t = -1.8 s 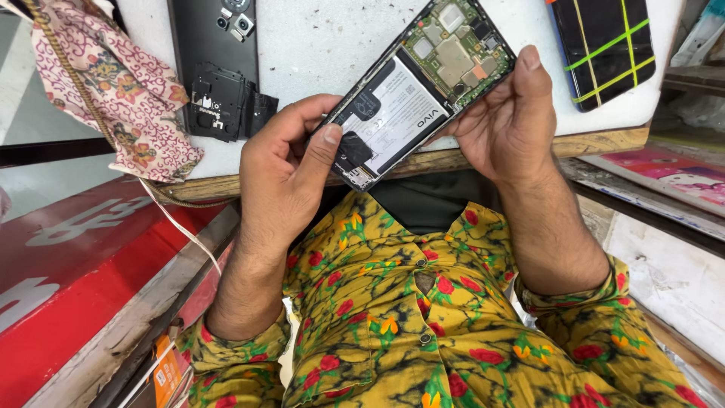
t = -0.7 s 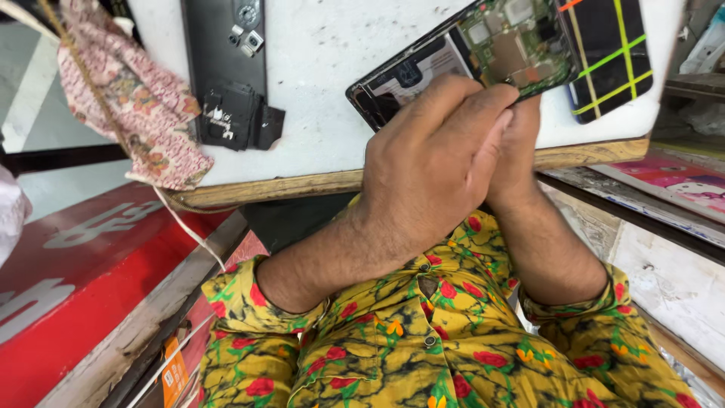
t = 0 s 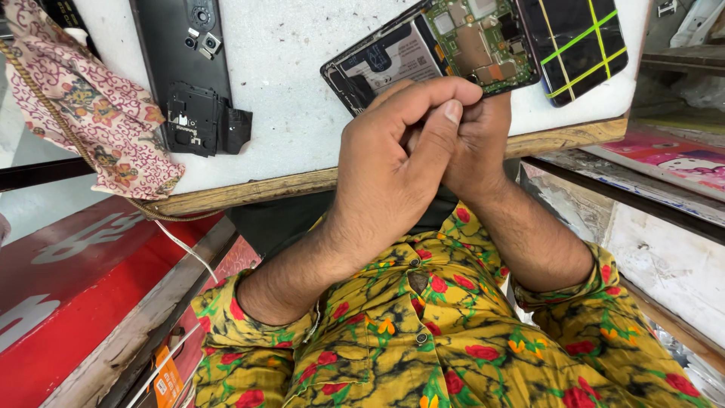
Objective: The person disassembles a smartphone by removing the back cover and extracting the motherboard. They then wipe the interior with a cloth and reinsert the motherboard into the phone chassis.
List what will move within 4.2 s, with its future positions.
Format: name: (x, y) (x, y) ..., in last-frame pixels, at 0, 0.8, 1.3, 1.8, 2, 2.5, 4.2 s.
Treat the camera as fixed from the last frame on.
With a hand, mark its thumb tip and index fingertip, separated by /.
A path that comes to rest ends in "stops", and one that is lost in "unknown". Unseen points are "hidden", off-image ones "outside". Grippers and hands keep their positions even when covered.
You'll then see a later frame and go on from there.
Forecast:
opened smartphone chassis with battery and motherboard: (431, 59) (437, 57) (429, 62) (424, 55) (420, 55) (427, 56) (419, 81)
left hand: (451, 110)/(464, 97) (460, 109)/(463, 96) (490, 126)/(494, 97) (495, 113)/(486, 101) (477, 114)/(470, 96) (493, 120)/(486, 102) outside/(60, 13)
right hand: (431, 103)/(432, 94) (441, 103)/(445, 98) (468, 95)/(438, 99) (470, 94)/(433, 100) (443, 103)/(431, 104) (474, 101)/(446, 106) (443, 83)/(451, 22)

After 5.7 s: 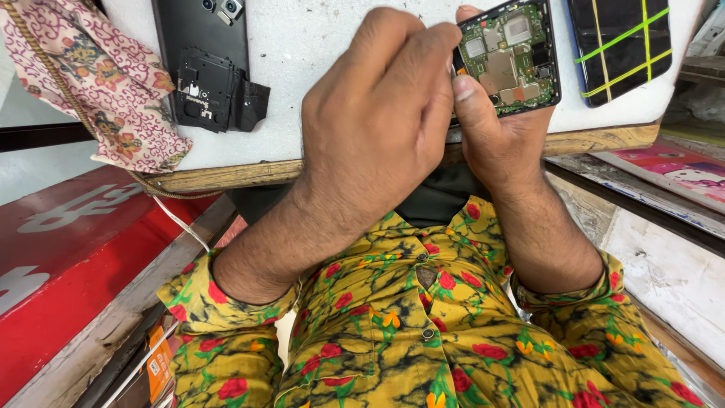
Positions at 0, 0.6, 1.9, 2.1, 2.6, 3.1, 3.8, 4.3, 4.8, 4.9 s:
opened smartphone chassis with battery and motherboard: (470, 66) (457, 73) (447, 40) (447, 44) (450, 42) (489, 22) (544, 27) (539, 34) (540, 30) (550, 27)
thin metal pry blade: hidden (441, 33) (393, 16) (381, 14) (344, 39) (307, 65) stops
left hand: (435, 75)/(440, 42) (425, 27)/(443, 9) (380, 25)/(383, 18) (371, 18)/(368, 11) (339, 11)/outside unknown
right hand: (460, 84)/(486, 31) (460, 86)/(487, 34) (449, 35)/outside (454, 35)/outside (464, 32)/outside (459, 24)/outside (483, 33)/(518, 9) (462, 31)/(508, 8) (476, 31)/(513, 11) (482, 28)/(515, 13)

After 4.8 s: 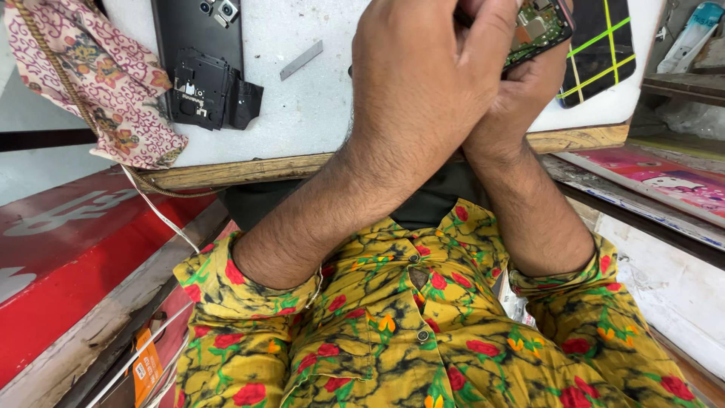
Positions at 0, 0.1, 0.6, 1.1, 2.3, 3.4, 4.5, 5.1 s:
opened smartphone chassis with battery and motherboard: (523, 34) (533, 32) (467, 36) (462, 38) (499, 35) (423, 29) (427, 39) (432, 38)
left hand: (510, 2)/(477, 15) (509, 1)/(480, 17) (407, 31)/(390, 30) (201, 34)/(184, 22) (431, 42)/(462, 1) (371, 33)/outside unknown
right hand: (464, 34)/(498, 17) (470, 32)/(500, 18) (478, 31)/(524, 7) (479, 43)/outside (454, 38)/(493, 2) (430, 25)/outside (442, 30)/outside (440, 26)/outside

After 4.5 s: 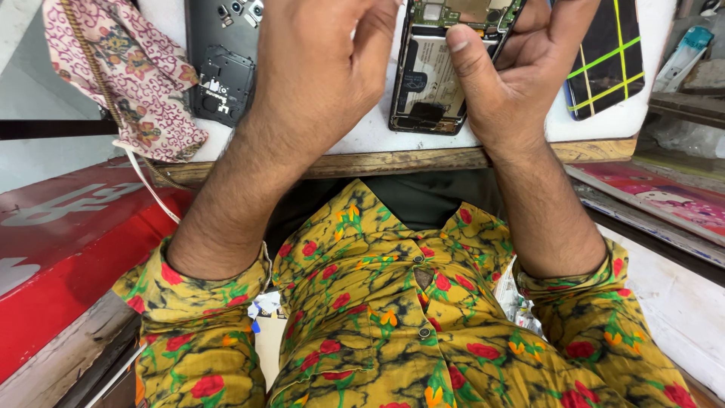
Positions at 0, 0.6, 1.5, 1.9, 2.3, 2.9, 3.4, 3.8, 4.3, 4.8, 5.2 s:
opened smartphone chassis with battery and motherboard: (444, 45) (449, 44) (452, 50) (455, 47) (461, 50) (454, 41) (455, 39) (458, 43) (464, 43) (465, 47) (467, 59)
right hand: (459, 36)/outside (457, 33)/outside (460, 41)/outside (465, 34)/outside (481, 35)/outside (473, 42)/outside (468, 43)/outside (466, 45)/outside (459, 47)/outside stops

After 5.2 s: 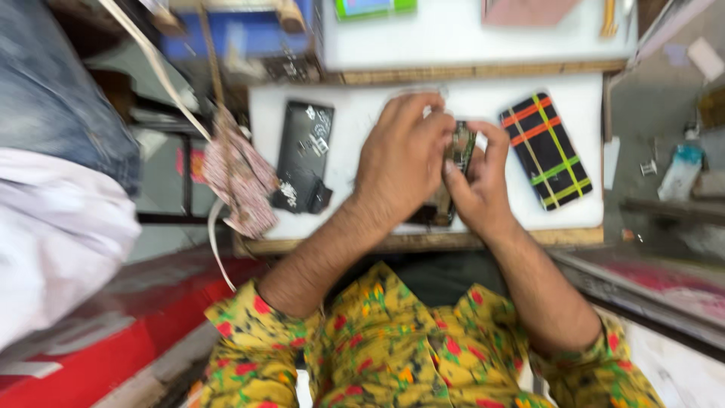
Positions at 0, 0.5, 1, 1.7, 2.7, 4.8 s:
opened smartphone chassis with battery and motherboard: (450, 170) (451, 174) (437, 162) (442, 168) (474, 169) (450, 150)
left hand: (442, 139)/(447, 124) (449, 144)/(453, 128) (400, 129)/(396, 103) (364, 174)/(360, 159) (350, 173)/(342, 160) (326, 126)/(307, 124)
right hand: (448, 165)/(473, 120) (450, 167)/(473, 123) (449, 160)/(475, 123) (452, 168)/(492, 131) (481, 162)/(519, 106) (457, 155)/(473, 122)

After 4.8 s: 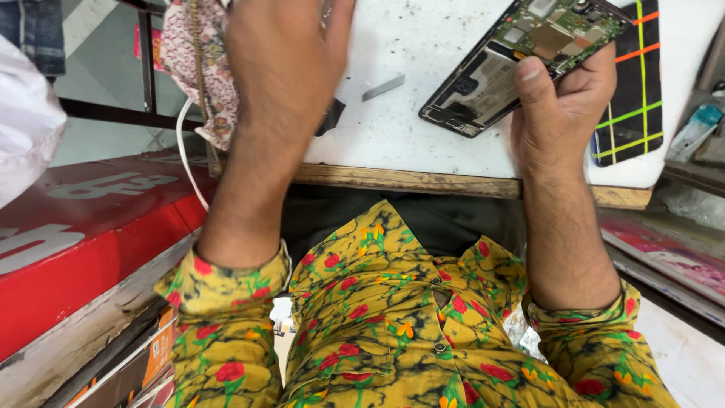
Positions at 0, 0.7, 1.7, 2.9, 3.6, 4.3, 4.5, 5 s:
opened smartphone chassis with battery and motherboard: (519, 62) (503, 68) (506, 65) (495, 64) (489, 73) (471, 84) (474, 76) (480, 68)
thin metal pry blade: (383, 87) hidden hidden (452, 41) (444, 46) (435, 62) (440, 31) hidden
left hand: outside (427, 84)/(432, 46) (464, 72)/(460, 37) (434, 52)/(444, 38) (425, 51)/(436, 42) (418, 55)/(426, 43) (415, 47)/(422, 18) (438, 46)/(467, 1)
right hand: (533, 72)/(562, 22) (519, 66)/(549, 32) (512, 74)/(541, 46) (498, 75)/(563, 31) (483, 71)/(539, 15) (472, 73)/(524, 26) (475, 74)/(521, 34) (466, 68)/(512, 31)

